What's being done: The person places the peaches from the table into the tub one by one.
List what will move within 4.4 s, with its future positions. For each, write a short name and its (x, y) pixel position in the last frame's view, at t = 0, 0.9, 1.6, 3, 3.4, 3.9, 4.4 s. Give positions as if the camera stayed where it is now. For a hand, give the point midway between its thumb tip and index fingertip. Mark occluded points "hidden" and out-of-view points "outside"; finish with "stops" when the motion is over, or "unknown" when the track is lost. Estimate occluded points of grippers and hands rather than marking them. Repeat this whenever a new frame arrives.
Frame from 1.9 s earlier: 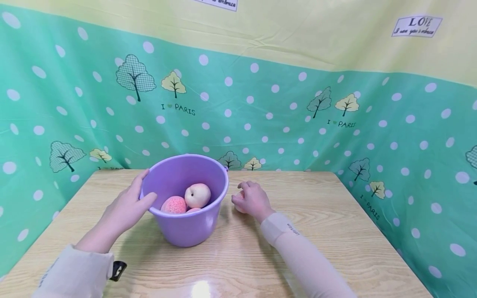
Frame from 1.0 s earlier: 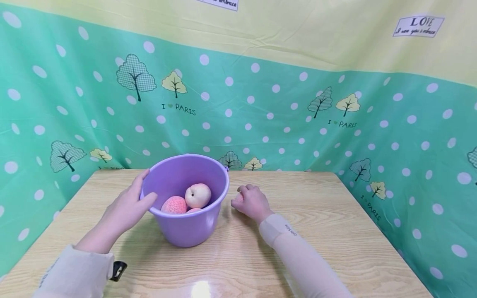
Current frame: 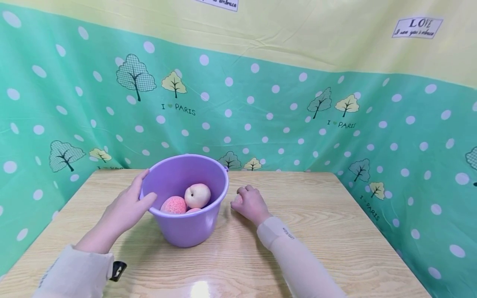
small pale pink peach: (240, 199) (240, 200) (241, 198) (244, 194) (245, 191) (247, 188) (248, 185)
right hand: (233, 200) (233, 199) (233, 198) (235, 195) (236, 192) (238, 189) (238, 187)

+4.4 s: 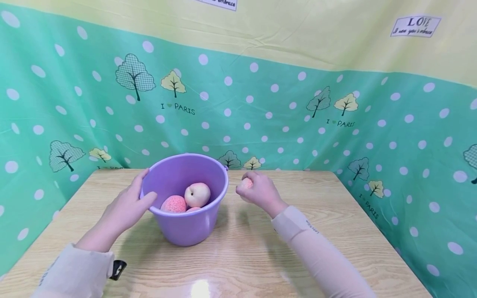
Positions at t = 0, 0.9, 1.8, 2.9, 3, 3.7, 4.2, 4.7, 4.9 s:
small pale pink peach: (247, 184) (249, 180) (251, 172) (245, 163) (245, 164) (238, 162) (233, 162) (226, 164) (223, 164)
right hand: (238, 186) (239, 180) (242, 174) (236, 165) (235, 165) (228, 163) (223, 163) (217, 164) (213, 165)

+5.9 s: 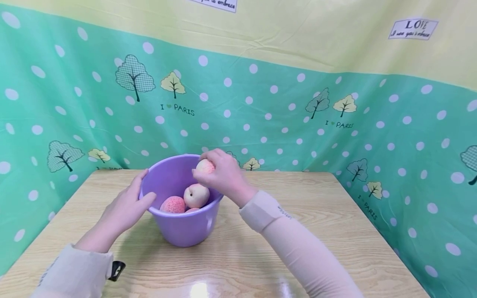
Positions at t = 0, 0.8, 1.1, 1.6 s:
small pale pink peach: (206, 169) (191, 174) (188, 173) hidden
right hand: (193, 169) (178, 176) (176, 173) unknown

